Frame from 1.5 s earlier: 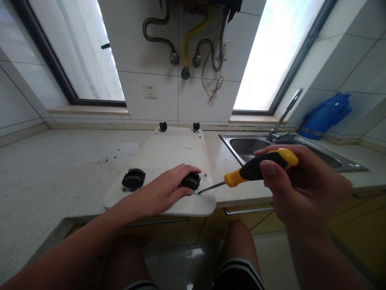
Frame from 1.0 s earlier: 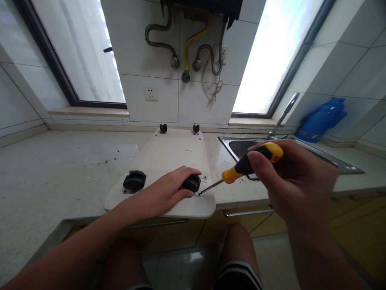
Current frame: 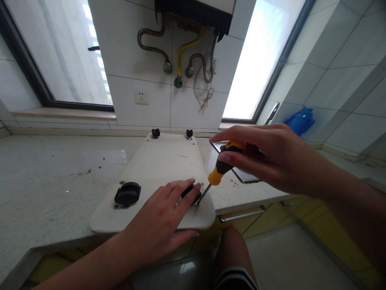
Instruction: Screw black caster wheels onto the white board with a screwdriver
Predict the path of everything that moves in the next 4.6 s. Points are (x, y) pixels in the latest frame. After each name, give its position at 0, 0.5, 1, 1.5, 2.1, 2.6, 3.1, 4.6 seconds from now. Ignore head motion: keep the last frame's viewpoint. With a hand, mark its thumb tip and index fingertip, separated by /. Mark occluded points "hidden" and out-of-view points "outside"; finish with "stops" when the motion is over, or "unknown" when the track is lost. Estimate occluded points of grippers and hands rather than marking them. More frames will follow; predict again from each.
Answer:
yellow and black screwdriver: (221, 168) (216, 167) (213, 172) (215, 173) (215, 170) (215, 170) (214, 172) (215, 177)
right hand: (220, 157)/(212, 146) (215, 159)/(213, 153) (206, 165)/(223, 160) (211, 184)/(217, 165) (209, 182)/(214, 162) (208, 175)/(222, 158) (212, 179)/(209, 161) (209, 189)/(215, 169)

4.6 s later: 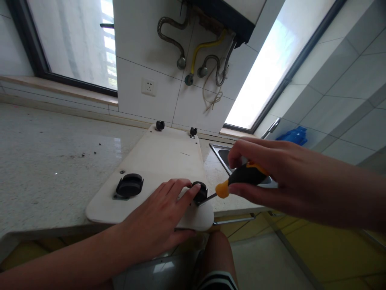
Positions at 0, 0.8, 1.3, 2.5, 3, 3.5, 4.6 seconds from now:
yellow and black screwdriver: (234, 180) (234, 179) (235, 179) (241, 180) (221, 153) (212, 159) (210, 160)
left hand: (189, 231)/(201, 187) (189, 208)/(196, 196) (189, 209)/(201, 192) (187, 206)/(198, 191) (187, 203)/(196, 185) (148, 131)/(148, 129) (93, 150)/(95, 154)
right hand: (229, 191)/(232, 172) (239, 191)/(233, 173) (229, 183)/(238, 172) (239, 179)/(259, 172) (226, 148)/(223, 152) (217, 157)/(213, 158) (217, 156)/(213, 158)

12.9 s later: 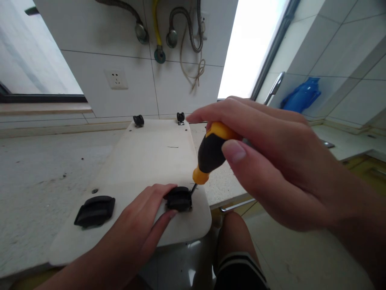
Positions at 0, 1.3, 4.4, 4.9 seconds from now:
left hand: (173, 206)/(180, 190) (176, 210)/(180, 194) (175, 214)/(189, 199) (175, 214)/(188, 199)
right hand: (213, 144)/(191, 138) (179, 155)/(204, 137) unknown

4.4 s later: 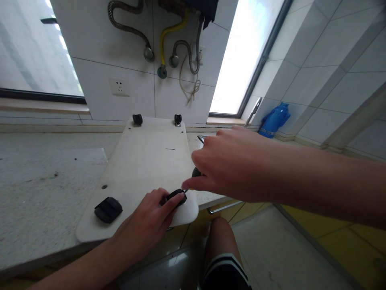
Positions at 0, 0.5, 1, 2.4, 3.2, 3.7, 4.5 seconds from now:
yellow and black screwdriver: hidden hidden hidden (192, 158) (192, 159) (194, 159) (199, 181)
black caster wheel: (176, 197) (175, 198) (176, 198) (179, 179) stops
small dark screw: hidden hidden hidden hidden hidden (68, 158) (117, 157)
left hand: (170, 209)/(184, 195) (170, 209)/(183, 196) (170, 209)/(183, 196) (64, 167)/(57, 165) (67, 173)/(61, 168) (76, 153)/(70, 152) (113, 156)/(117, 155)

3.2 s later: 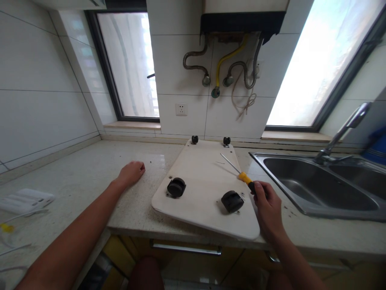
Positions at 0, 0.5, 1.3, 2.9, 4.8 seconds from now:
yellow and black screwdriver: (247, 180) (249, 181) (268, 215) hidden (300, 220)
black caster wheel: (232, 201) (232, 201) (232, 201) (235, 196) (241, 198)
small dark screw: hidden (149, 162) (191, 172) hidden (227, 211)
left hand: (146, 172)/(144, 168) (154, 159)/(151, 158) (189, 171)/(191, 170) (218, 212)/(233, 204) (219, 210)/(233, 202)
right hand: (255, 182)/(252, 185) (257, 183)/(254, 187) (289, 231)/(282, 213) unknown

